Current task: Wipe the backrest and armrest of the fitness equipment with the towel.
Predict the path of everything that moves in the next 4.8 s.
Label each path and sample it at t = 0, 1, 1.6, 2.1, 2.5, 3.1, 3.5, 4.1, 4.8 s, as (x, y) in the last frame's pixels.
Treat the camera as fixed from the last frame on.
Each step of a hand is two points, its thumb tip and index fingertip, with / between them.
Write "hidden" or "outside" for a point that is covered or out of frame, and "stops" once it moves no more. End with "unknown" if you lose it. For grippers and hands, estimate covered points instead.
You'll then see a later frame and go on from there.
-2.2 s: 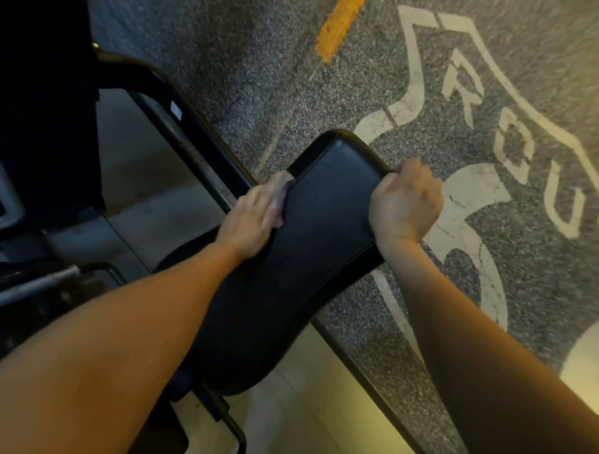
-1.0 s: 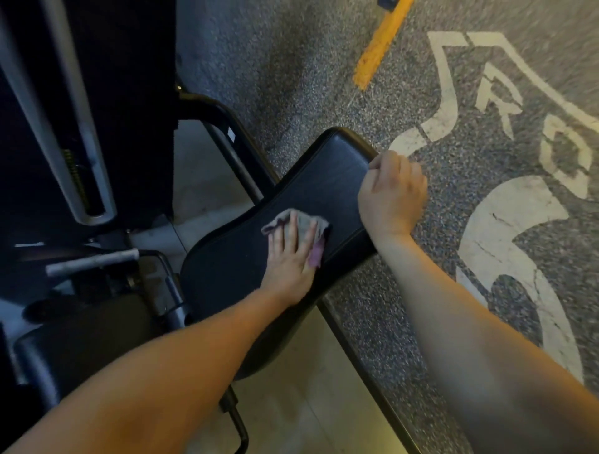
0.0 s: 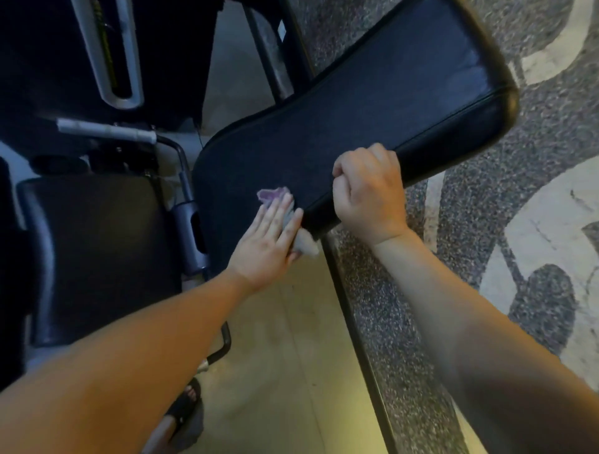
purple and grey towel: (287, 218) (282, 101) (258, 122) (288, 169) (277, 126) (262, 120) (236, 130) (210, 146) (224, 160)
left hand: (300, 247)/(294, 206) (284, 105)/(276, 75) (266, 127)/(252, 113) (289, 194)/(293, 153) (280, 149)/(278, 112) (270, 137)/(264, 100) (229, 123)/(233, 123) (206, 142)/(214, 154) (235, 178)/(228, 149)
right hand: (348, 173)/(344, 177) (349, 102)/(358, 82) (348, 102)/(357, 83) (347, 99)/(358, 82) (346, 109)/(358, 85) (272, 85)/(280, 82) (273, 91)/(292, 105) (274, 90)/(291, 102) (271, 89)/(290, 100)

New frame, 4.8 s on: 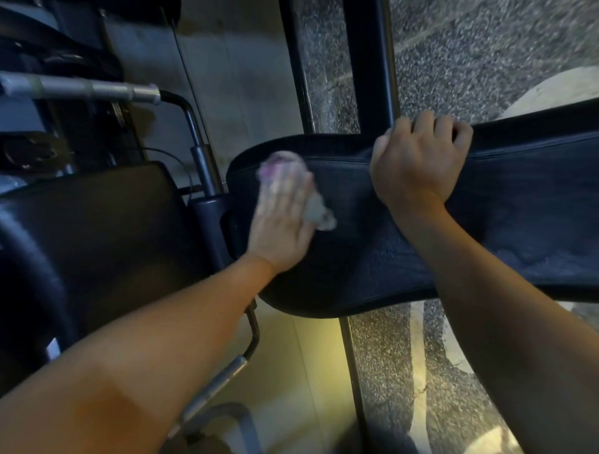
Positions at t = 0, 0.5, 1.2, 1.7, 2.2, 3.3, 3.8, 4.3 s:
purple and grey towel: (296, 190) (224, 155) (274, 227) (299, 203) (284, 263) (284, 335) (307, 342) (322, 339)
left hand: (309, 217)/(302, 175) (236, 152)/(249, 170) (301, 241)/(282, 210) (327, 217)/(311, 178) (309, 262)/(287, 236) (283, 338)/(292, 321) (318, 362)/(278, 309) (310, 329)/(315, 305)
right hand: (398, 129)/(413, 141) (391, 123)/(408, 139) (391, 123)/(407, 138) (387, 126)/(400, 137) (360, 241)/(362, 202) (384, 272)/(388, 249) (312, 340)/(312, 327) (339, 336)/(337, 330)

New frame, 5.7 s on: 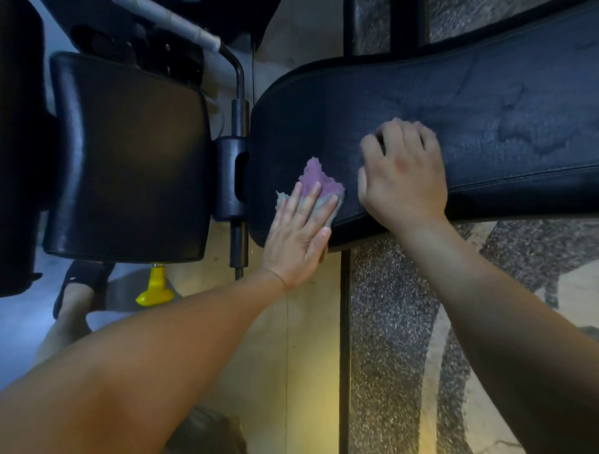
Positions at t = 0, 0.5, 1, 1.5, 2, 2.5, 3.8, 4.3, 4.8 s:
purple and grey towel: (314, 192) (262, 214) (265, 160) (266, 127) (364, 39) (253, 161) (335, 205) (331, 218) (398, 227)
left hand: (323, 226)/(329, 194) (250, 192)/(246, 177) (248, 130)/(268, 152) (255, 93)/(263, 100) (350, 66)/(364, 51) (253, 148)/(245, 143) (328, 259)/(342, 204) (297, 230)/(341, 201) (406, 205)/(402, 202)
right hand: (375, 162)/(381, 149) (313, 168)/(313, 144) (315, 158)/(313, 139) (309, 164)/(310, 143) (303, 169)/(305, 144) (304, 168)/(305, 146) (372, 264)/(370, 262) (314, 252)/(316, 268) (422, 236)/(425, 234)

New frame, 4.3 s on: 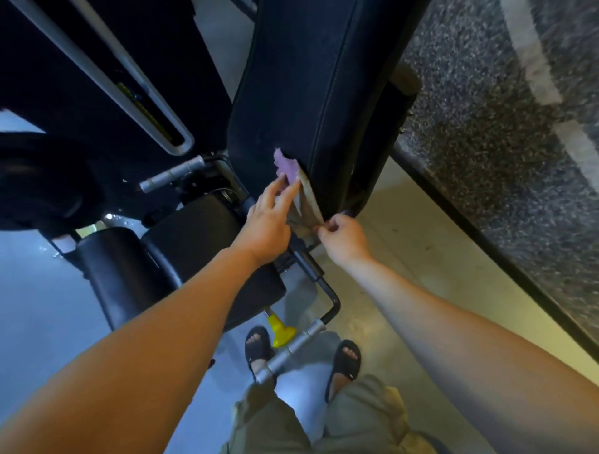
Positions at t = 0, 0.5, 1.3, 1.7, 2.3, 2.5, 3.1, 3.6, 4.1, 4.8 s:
purple and grey towel: (299, 195) (336, 158) (303, 254) (313, 196) (291, 96) (285, 95) outside outside (233, 75) (226, 122)
left hand: (284, 223)/(292, 179) (316, 142)/(310, 144) (273, 242)/(274, 235) (278, 175)/(276, 175) (278, 66)/(271, 70) (275, 65)/(271, 71) (246, 60)/(261, 26) (232, 67)/(249, 52) (229, 171)/(238, 141) (214, 190)/(221, 184)
right hand: (314, 227)/(324, 236) (372, 144)/(370, 141) (330, 246)/(329, 246) (353, 181)/(355, 186) (303, 105)/(305, 102) (300, 121)/(306, 115) outside outside (241, 101)/(235, 54) (230, 139)/(217, 109)

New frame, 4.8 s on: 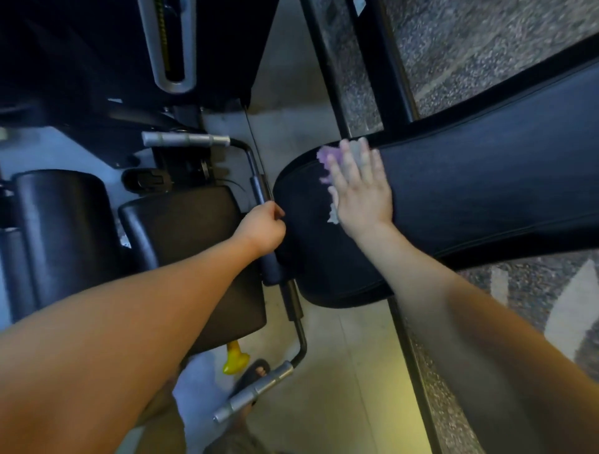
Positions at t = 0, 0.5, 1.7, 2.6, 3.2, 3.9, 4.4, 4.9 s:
purple and grey towel: (335, 168) (444, 196) (163, 385) outside hidden hidden hidden outside
left hand: (278, 221)/(282, 214) (350, 236)/(366, 200) (149, 371)/(180, 376) unknown
right hand: (329, 187)/(333, 150) (443, 212)/(450, 171) (166, 397)/(177, 393) outside unknown

